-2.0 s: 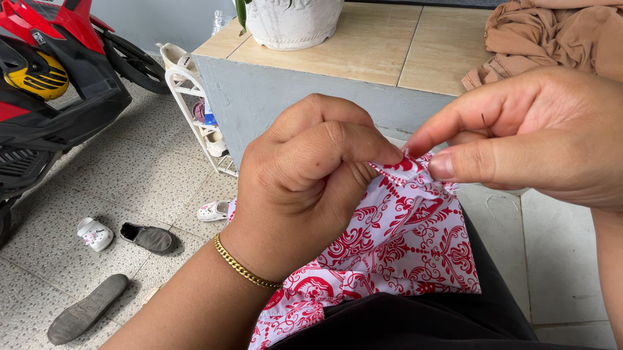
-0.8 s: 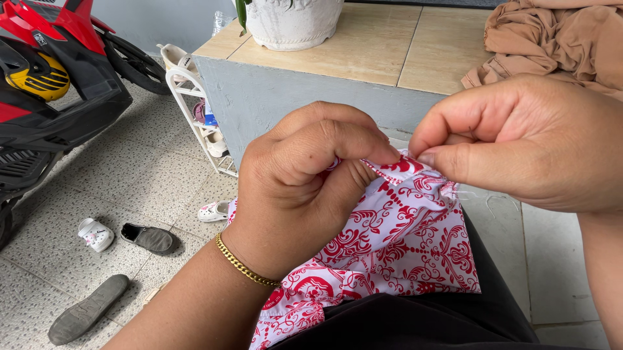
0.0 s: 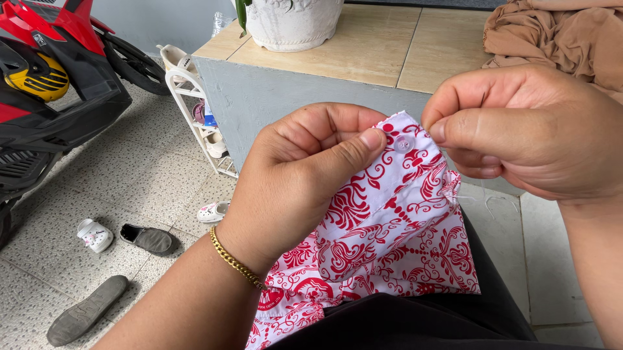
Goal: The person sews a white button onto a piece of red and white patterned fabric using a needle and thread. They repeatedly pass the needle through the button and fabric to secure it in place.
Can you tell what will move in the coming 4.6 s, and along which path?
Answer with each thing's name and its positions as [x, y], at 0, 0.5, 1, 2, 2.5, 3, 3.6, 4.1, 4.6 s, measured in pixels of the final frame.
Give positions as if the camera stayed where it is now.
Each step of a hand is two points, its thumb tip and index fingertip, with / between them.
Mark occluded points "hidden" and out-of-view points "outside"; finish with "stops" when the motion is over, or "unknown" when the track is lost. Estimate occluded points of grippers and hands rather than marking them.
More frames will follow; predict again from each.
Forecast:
small white button: [403, 144] [396, 147] [394, 146] [399, 143] [399, 140] [398, 136] [397, 135] [397, 137] [390, 140]
left hand: [370, 139]/[384, 130] [374, 139]/[390, 134] [384, 151]/[387, 147] [393, 153]/[388, 108] [388, 148]/[399, 130] [390, 148]/[400, 126] [388, 146]/[396, 127] [386, 146]/[379, 118] [380, 150]/[377, 122]
right hand: [442, 128]/[433, 142] [443, 126]/[437, 140] [438, 133]/[421, 140] [435, 130]/[415, 133] [432, 128]/[415, 131] [434, 127]/[411, 132] [435, 125]/[412, 129] [436, 127]/[410, 131] [435, 135]/[406, 133]

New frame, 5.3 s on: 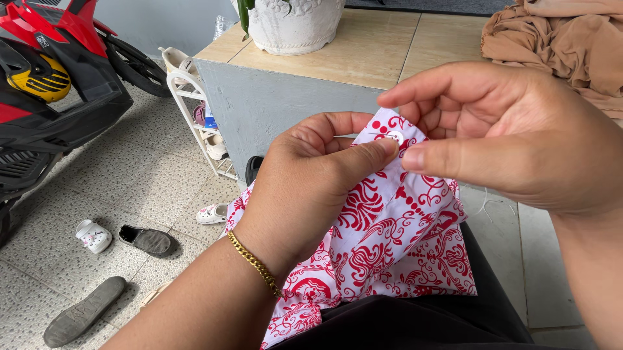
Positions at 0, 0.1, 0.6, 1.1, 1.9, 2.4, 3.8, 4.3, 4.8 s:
red and white patterned fabric: [370, 235] [370, 235] [367, 230] [365, 233] [359, 232] [357, 233] [353, 231] [362, 233] [362, 234]
small white button: [395, 138] [397, 139] [379, 138] [365, 139] [347, 141] [339, 141] [338, 147] [357, 135] [357, 137]
sewing needle with white thread: [394, 136] [393, 137] [390, 134] [376, 143] [496, 84] [499, 84] [495, 111] [375, 142] [372, 142]
left hand: [387, 147]/[387, 131] [389, 148]/[388, 127] [373, 142]/[366, 130] [369, 142]/[361, 130] [342, 146]/[339, 138] [335, 148]/[331, 140] [333, 151]/[339, 143] [355, 141]/[352, 138] [354, 141]/[348, 139]
right hand: [423, 152]/[389, 112] [411, 158]/[383, 125] [456, 115]/[454, 101] [391, 149]/[383, 140] [602, 5]/[580, 1] [584, 20]/[562, 17] [522, 51]/[506, 43] [396, 155]/[389, 152] [402, 159]/[394, 155]

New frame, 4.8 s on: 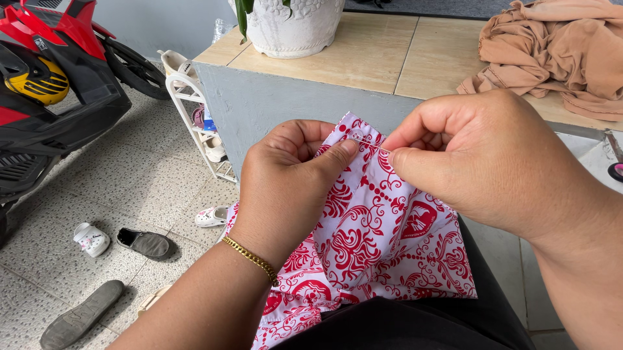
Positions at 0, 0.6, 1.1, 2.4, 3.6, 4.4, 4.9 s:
small white button: [354, 139] [362, 142] hidden hidden [365, 154] [369, 153] [365, 168]
sewing needle with white thread: [369, 144] [371, 146] [374, 145] [384, 136] [471, 121] [472, 156] [471, 177]
left hand: [352, 143]/[346, 140] [358, 149]/[350, 146] [361, 148]/[356, 143] [372, 160]/[372, 152] [363, 159]/[363, 152] [361, 158]/[364, 153] [360, 170]/[370, 160]
right hand: [399, 160]/[391, 156] [387, 158]/[390, 153] [377, 156]/[381, 148] [395, 112]/[385, 123] [482, 103]/[479, 112] [478, 148]/[482, 155] [476, 177]/[481, 178]

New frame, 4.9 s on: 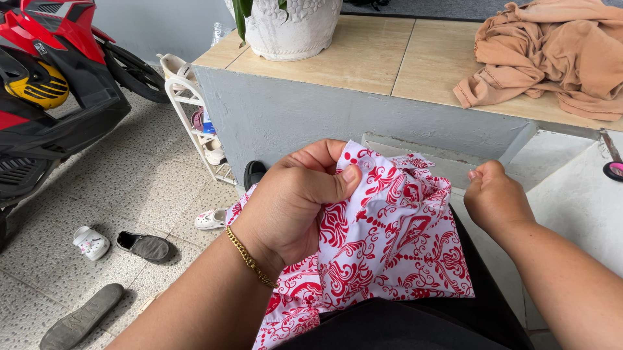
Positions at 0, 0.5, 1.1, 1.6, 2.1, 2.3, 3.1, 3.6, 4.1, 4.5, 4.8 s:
small white button: [361, 167] hidden hidden [383, 147] [380, 147] [380, 147] [380, 149] [382, 148] [379, 149] stops
sewing needle with white thread: [469, 176] [487, 157] [476, 111] [407, 135] [397, 137] [394, 138] [391, 137] hidden hidden hidden hidden
left hand: [357, 169]/[366, 160] [360, 162]/[359, 158] [348, 162]/[352, 170] [360, 146]/[362, 130] [363, 146]/[382, 136] [369, 155]/[383, 136] [371, 159]/[380, 138] [370, 158]/[374, 126] [367, 155]/[371, 131] stops
right hand: [474, 176]/[479, 177] [489, 155]/[489, 165] [485, 120]/[482, 116] [424, 131]/[408, 129] [415, 141]/[394, 140] [413, 144]/[394, 142] [408, 146]/[387, 145] [403, 146]/[383, 147] stops

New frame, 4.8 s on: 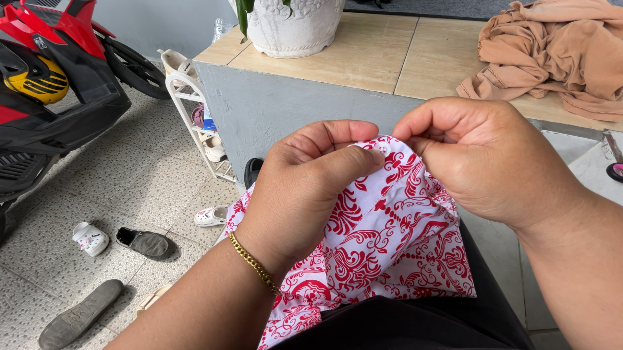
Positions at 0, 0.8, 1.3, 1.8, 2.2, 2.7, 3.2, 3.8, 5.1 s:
right hand: [407, 147]/[389, 147] [409, 142]/[390, 144] [412, 143]/[391, 146] [410, 141]/[390, 145] [416, 139]/[394, 146] [412, 142]/[394, 145] [414, 148]/[392, 151] [420, 144]/[400, 145] [410, 150]/[393, 145]

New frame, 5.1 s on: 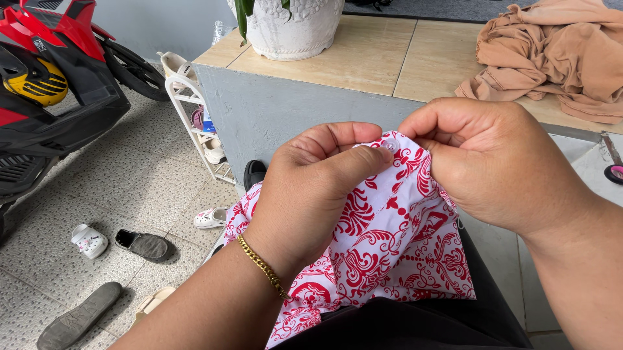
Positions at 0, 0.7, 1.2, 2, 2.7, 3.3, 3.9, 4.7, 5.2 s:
red and white patterned fabric: [372, 238] [370, 236] [370, 236] [369, 238] [366, 237] [367, 238] [362, 235] [342, 228] [336, 231]
small white button: [389, 146] [391, 143] [390, 144] [383, 149] [375, 146] [368, 149] [361, 151] [300, 136] [280, 145]
sewing needle with white thread: hidden hidden [398, 142] [387, 150] [391, 147] [382, 152] [439, 116] [564, 91] hidden
left hand: [382, 151]/[382, 137] [383, 153]/[384, 124] [381, 154]/[389, 127] [378, 153]/[379, 135] [371, 152]/[369, 133] [374, 156]/[369, 131] [356, 153]/[354, 136] [293, 138]/[291, 124] [273, 148]/[271, 137]
right hand: [409, 151]/[392, 146] [422, 137]/[403, 129] [420, 147]/[411, 153] [399, 156]/[394, 147] [400, 150]/[400, 147] [391, 153]/[391, 154] [457, 111]/[453, 107] [621, 65]/outside unknown

